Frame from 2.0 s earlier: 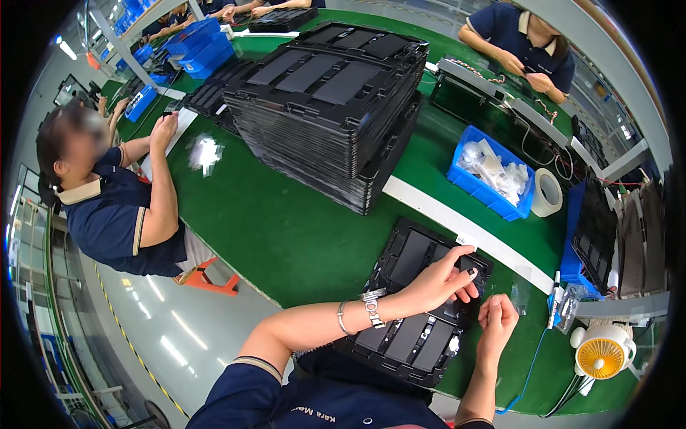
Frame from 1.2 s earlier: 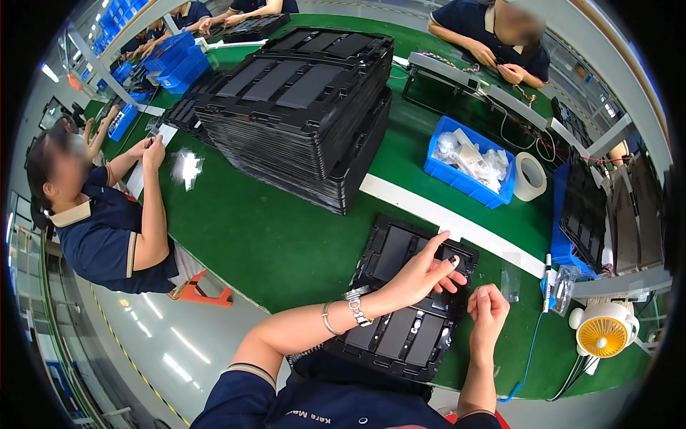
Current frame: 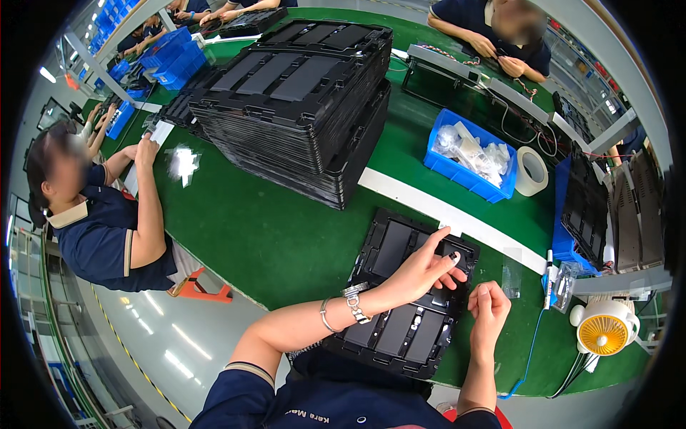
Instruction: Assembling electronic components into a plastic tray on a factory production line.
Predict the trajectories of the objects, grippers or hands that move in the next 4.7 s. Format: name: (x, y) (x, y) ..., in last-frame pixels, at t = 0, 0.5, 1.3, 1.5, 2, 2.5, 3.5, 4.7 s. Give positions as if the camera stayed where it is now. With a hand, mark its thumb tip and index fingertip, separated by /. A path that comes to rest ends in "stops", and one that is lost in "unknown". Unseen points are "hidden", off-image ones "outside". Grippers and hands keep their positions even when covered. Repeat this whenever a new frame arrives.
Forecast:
black rectangular panel: (454, 251) (454, 250) (454, 251) (454, 252) (454, 251) (452, 251) (439, 257) (436, 254)
left hand: (454, 259)/(448, 231) (454, 259)/(448, 231) (453, 258)/(449, 231) (454, 259)/(448, 231) (454, 259)/(447, 231) (453, 257)/(448, 231) (429, 257)/(427, 228) (441, 283)/(447, 266)

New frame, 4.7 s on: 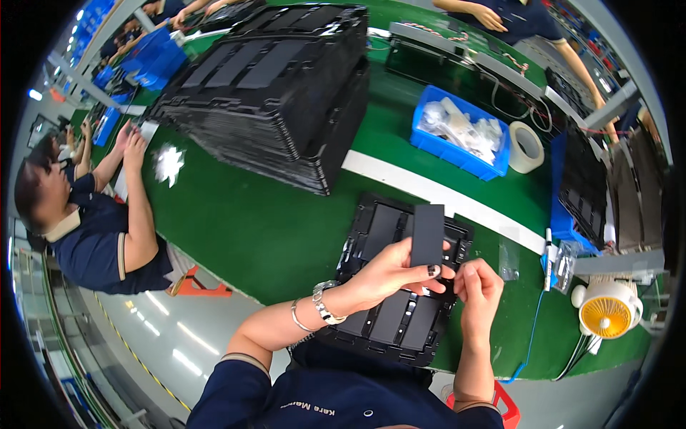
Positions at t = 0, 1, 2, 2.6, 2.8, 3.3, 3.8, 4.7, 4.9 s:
black rectangular panel: (428, 237) (427, 247) (427, 251) (428, 252) (428, 253) (428, 249) (431, 250) (437, 256) (444, 250)
small translucent film strip: hidden hidden hidden hidden hidden (446, 270) (454, 268) (491, 269) (495, 259)
left hand: (434, 268)/(441, 249) (430, 279)/(437, 269) (428, 281)/(435, 270) (426, 283)/(434, 269) (425, 283)/(434, 270) (428, 281)/(435, 270) (432, 282)/(433, 263) (429, 276)/(429, 258) (426, 277)/(433, 244)
right hand: (467, 266)/(457, 279) (445, 271)/(440, 280) (442, 271)/(438, 280) (442, 273)/(438, 285) (442, 273)/(438, 285) (445, 270)/(445, 277) (448, 269)/(443, 277) (496, 254)/(484, 251) (497, 257)/(487, 253)

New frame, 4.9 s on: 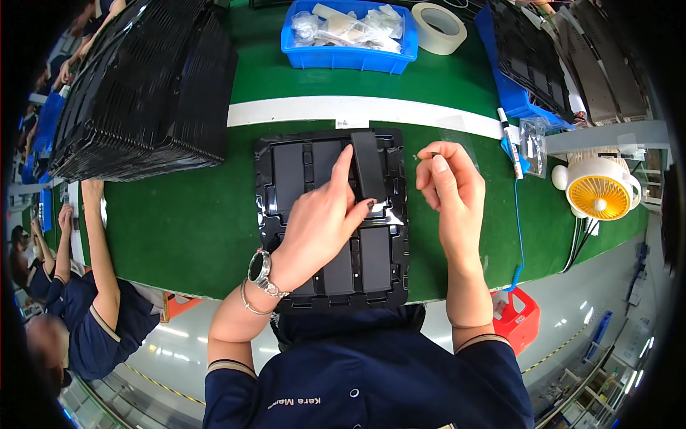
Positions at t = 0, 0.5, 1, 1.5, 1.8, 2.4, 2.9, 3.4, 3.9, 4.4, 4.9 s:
black rectangular panel: (303, 284) (303, 284) (303, 284) (303, 284) (303, 284) (303, 284) (303, 284) (281, 263) (278, 252) (289, 246) (295, 245)
small translucent film strip: (433, 161) (412, 164) (365, 210) (364, 213) (365, 216) (378, 210) (375, 210) (365, 226) (349, 250) (340, 257) (338, 256)
left hand: (362, 206)/(356, 165) (362, 219)/(370, 180) (357, 213)/(352, 204) (355, 216)/(350, 207) (357, 221)/(352, 210) (347, 217)/(342, 208) (305, 292)/(304, 270) (300, 289)/(281, 253) (317, 279)/(312, 231) (322, 272)/(327, 260) (322, 271)/(327, 264)
right hand: (434, 157)/(420, 155) (412, 165)/(403, 168) (364, 213)/(367, 212) (362, 218)/(368, 217) (363, 221)/(374, 222) (375, 212)/(384, 216) (374, 211)/(377, 225) (362, 229)/(366, 240) (346, 254)/(354, 258) (341, 258)/(344, 261) (338, 258)/(338, 267)

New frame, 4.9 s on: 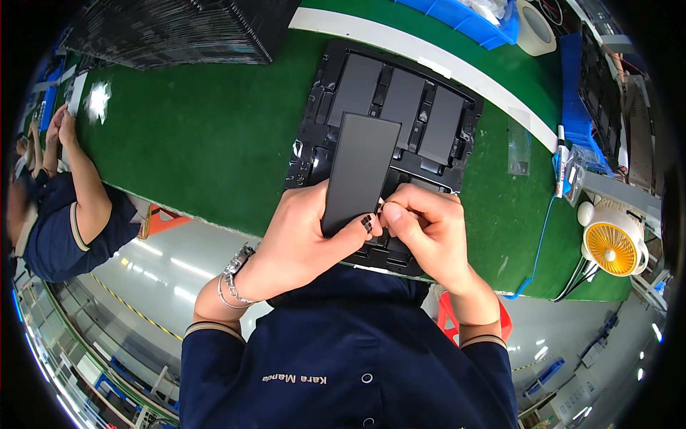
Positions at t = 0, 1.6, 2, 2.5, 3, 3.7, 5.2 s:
black rectangular panel: (360, 175) (319, 189) (307, 184) (329, 178) stops
black rectangular panel: (380, 205) (380, 205) (380, 205) (380, 205) (380, 205) (380, 205) (366, 192)
small translucent film strip: (386, 206) hidden hidden hidden hidden (368, 252) (397, 231)
left hand: (362, 218)/(370, 211) (316, 219)/(339, 211) (285, 220)/(268, 173) (291, 220)/(306, 186) (330, 246)/(335, 202) (353, 251)/(385, 206) (370, 243)/(381, 227)
right hand: (386, 208)/(382, 218) (391, 224)/(403, 221) (496, 217)/(485, 226) (496, 220)/(487, 227) (426, 241)/(425, 244) (370, 255)/(377, 256) (396, 235)/(397, 240)

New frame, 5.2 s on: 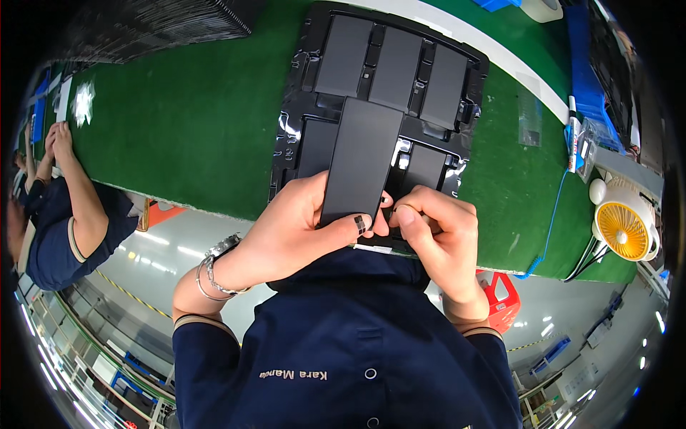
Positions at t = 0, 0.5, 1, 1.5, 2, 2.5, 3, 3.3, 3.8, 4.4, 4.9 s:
black rectangular panel: (360, 164) (369, 166) (370, 166) (368, 166) (362, 168) (342, 191) (374, 181) stops
small translucent film strip: (399, 208) (392, 204) (392, 201) (390, 200) (384, 201) hidden hidden hidden hidden hidden (559, 127)
left hand: (367, 222)/(380, 204) (356, 221)/(368, 215) (361, 220)/(375, 210) (364, 218)/(373, 208) (360, 219)/(367, 211) (339, 236)/(320, 163) (355, 214)/(379, 165) (346, 208)/(368, 164) (351, 197)/(370, 160) (356, 121)/(381, 80) (337, 141)/(355, 102)
right hand: (397, 213)/(399, 217) (393, 208)/(390, 214) (392, 204)/(390, 212) (390, 202)/(389, 211) (381, 202)/(387, 208) (505, 158)/(490, 168) (526, 163)/(512, 170) (517, 163)/(508, 167) (520, 119)/(542, 117) (514, 106)/(521, 103) (509, 118)/(514, 99)

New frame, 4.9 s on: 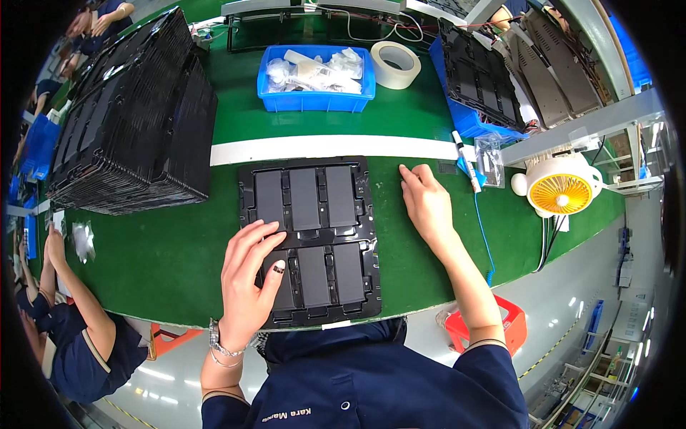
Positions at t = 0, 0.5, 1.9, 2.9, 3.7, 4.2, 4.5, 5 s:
clear plastic sticker sheet: (413, 177) (395, 217) (343, 257) (317, 272) (320, 272) (326, 271) stops
left hand: (280, 263)/(282, 237) (296, 261)/(291, 244) (292, 267)/(285, 266) (311, 272)/(313, 272) (316, 271)/(316, 272) (323, 274)/(323, 268) (324, 274)/(321, 268) (323, 269)/(326, 264)
right hand: (406, 186)/(404, 170) (391, 212)/(363, 215) (322, 249)/(314, 246) (318, 272)/(325, 272) (322, 273)/(335, 277) (327, 267)/(343, 271) (328, 268)/(338, 268) (336, 266)/(336, 264)

